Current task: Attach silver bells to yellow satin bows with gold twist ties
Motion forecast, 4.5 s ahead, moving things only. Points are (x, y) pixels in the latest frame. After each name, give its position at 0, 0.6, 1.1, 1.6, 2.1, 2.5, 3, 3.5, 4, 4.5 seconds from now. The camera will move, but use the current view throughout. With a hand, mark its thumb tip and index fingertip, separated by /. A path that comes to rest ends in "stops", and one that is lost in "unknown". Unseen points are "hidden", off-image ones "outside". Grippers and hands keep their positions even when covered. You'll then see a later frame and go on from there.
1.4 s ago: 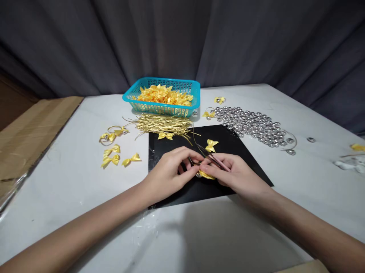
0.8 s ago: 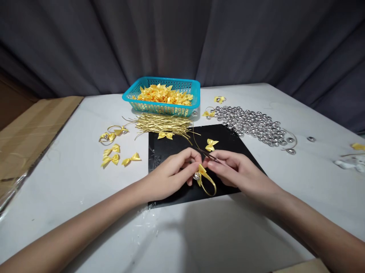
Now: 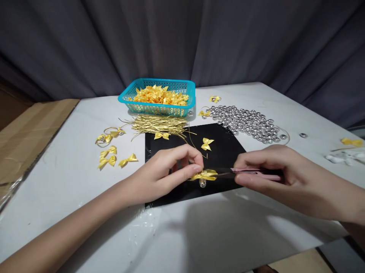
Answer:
pink thread snips: (246, 173) (225, 174) (223, 178) (224, 179) (224, 180) (224, 182) (223, 183) (221, 182) (219, 180) (217, 161)
yellow bow with bell and gold loop: (204, 177) (204, 187) (206, 188) (206, 189) (206, 191) (206, 195) (205, 195) (205, 192) (195, 203) (186, 214)
left hand: (201, 166)/(198, 173) (204, 175)/(202, 179) (205, 174)/(202, 177) (206, 175)/(203, 178) (205, 177)/(203, 180) (205, 179)/(203, 183) (204, 181)/(203, 185) (202, 180)/(201, 183) (202, 178)/(200, 181) (184, 161)/(183, 164)
right hand: (226, 186)/(253, 192) (226, 182)/(247, 191) (223, 182)/(248, 190) (224, 186)/(249, 191) (224, 185)/(249, 192) (224, 191)/(246, 196) (223, 191)/(242, 195) (221, 191)/(242, 195) (220, 192)/(242, 192) (209, 165)/(219, 171)

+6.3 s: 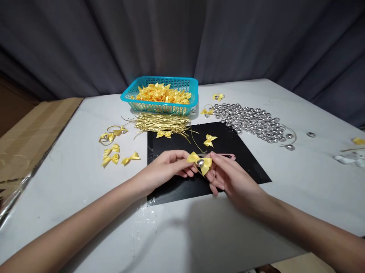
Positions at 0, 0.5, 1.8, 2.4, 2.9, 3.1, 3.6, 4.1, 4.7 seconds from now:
yellow bow with bell and gold loop: (200, 163) (201, 166) (205, 161) (205, 165) (205, 164) (206, 163) (207, 171) (205, 167) (209, 167)
left hand: (199, 162)/(198, 169) (197, 164)/(195, 175) (204, 185)/(214, 185) (198, 188)/(203, 188) (196, 190)/(197, 193) (201, 196)/(202, 193) (210, 169)/(207, 165) (206, 165)/(201, 168) (199, 171)/(208, 171)
right hand: (205, 154)/(204, 166) (200, 160)/(204, 167) (207, 161)/(210, 160) (205, 160)/(206, 159) (204, 157)/(209, 157) (205, 156)/(211, 157) (208, 163)/(212, 159) (210, 167)/(211, 170) (212, 164)/(214, 167)

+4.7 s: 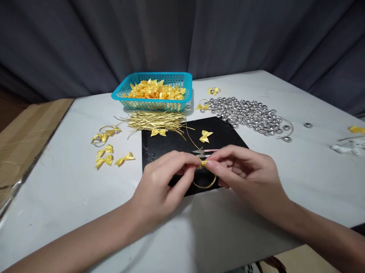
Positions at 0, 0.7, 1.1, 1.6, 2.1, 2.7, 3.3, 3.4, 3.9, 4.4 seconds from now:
yellow bow with bell and gold loop: (202, 164) (202, 163) (200, 163) (203, 166) (201, 162) (195, 163) (193, 164) (193, 164) (198, 161) (198, 167)
left hand: (192, 169)/(202, 168) (191, 168)/(201, 163) (190, 171)/(202, 170) (190, 176)/(201, 173) (188, 169)/(197, 167) (198, 162)/(194, 165) (191, 154)/(193, 163) (192, 154)/(193, 163) (195, 163)/(191, 157) (197, 167)/(196, 163)
right hand: (206, 161)/(208, 164) (207, 161)/(208, 163) (206, 162)/(210, 166) (205, 161)/(211, 167) (200, 164)/(201, 162) (196, 164)/(196, 163) (196, 160)/(199, 166) (195, 160)/(199, 168) (202, 156)/(206, 161) (199, 157)/(206, 173)

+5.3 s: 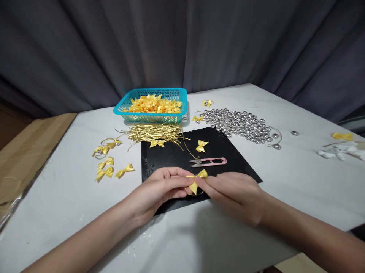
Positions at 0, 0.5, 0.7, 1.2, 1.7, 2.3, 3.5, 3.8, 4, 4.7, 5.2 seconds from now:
yellow bow with bell and gold loop: (196, 180) (196, 178) (196, 177) (194, 177) (192, 174) (194, 171) (245, 130) (243, 134) (251, 132) hidden hidden
yellow bow with bell and gold loop: (198, 118) (198, 118) (198, 118) (198, 118) (198, 118) (198, 118) (198, 118) (201, 119) (211, 109) (216, 141) (221, 143)
left hand: (198, 178)/(197, 182) (197, 178)/(193, 180) (197, 177)/(192, 180) (196, 175)/(192, 177) (191, 167)/(189, 171) (188, 165)/(189, 170) (209, 112)/(206, 109) (213, 112)/(211, 109) (222, 103)/(220, 106) (246, 134)/(235, 135) (236, 137)/(232, 138)
right hand: (214, 190)/(192, 187) (207, 180)/(204, 184) (209, 178)/(208, 182) (196, 173)/(198, 174) (196, 171)/(199, 171) (199, 165)/(198, 167) (239, 137)/(236, 136) (248, 139)/(244, 144) (245, 129)/(241, 128) (241, 132)/(236, 137) (242, 132)/(240, 137)

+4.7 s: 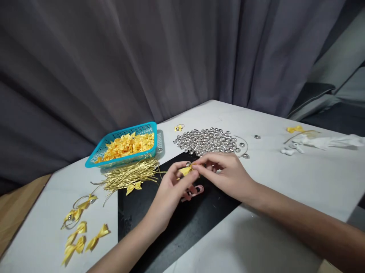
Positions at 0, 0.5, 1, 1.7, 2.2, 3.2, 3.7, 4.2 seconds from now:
yellow bow with bell and gold loop: (186, 170) (191, 171) (187, 174) (188, 175) (190, 174) (191, 166) (173, 142) hidden
yellow bow with bell and gold loop: (179, 127) (179, 127) (179, 127) (179, 127) (179, 127) (179, 127) (177, 128) (183, 137)
left hand: (196, 168)/(193, 166) (191, 171)/(192, 169) (188, 173)/(189, 174) (188, 176)/(186, 176) (188, 175)/(182, 175) (185, 176)/(195, 176) (177, 147)/(175, 143) (172, 143)/(168, 135)
right hand: (193, 165)/(193, 169) (190, 168)/(195, 170) (189, 174)/(191, 172) (195, 173)/(192, 175) (196, 169)/(194, 172) (196, 163)/(192, 163) (174, 127)/(175, 124) (180, 139)/(178, 142)

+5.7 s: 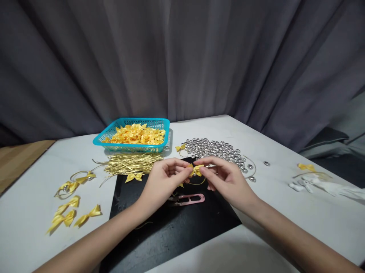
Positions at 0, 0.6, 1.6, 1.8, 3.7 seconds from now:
pink thread snips: (187, 199) (187, 199) (187, 199) (187, 199) (192, 183)
yellow bow with bell and gold loop: hidden hidden (211, 161) (195, 155) (148, 145)
yellow bow with bell and gold loop: (195, 171) (196, 171) (178, 148) (175, 145) (144, 142)
left hand: (194, 169)/(193, 170) (194, 169)/(192, 170) (180, 157)/(178, 152) (180, 157)/(178, 150) (99, 207)/(109, 193)
right hand: (199, 168)/(194, 166) (202, 163)/(201, 167) (213, 160)/(209, 163) (197, 154)/(197, 153) (187, 186)/(186, 181)

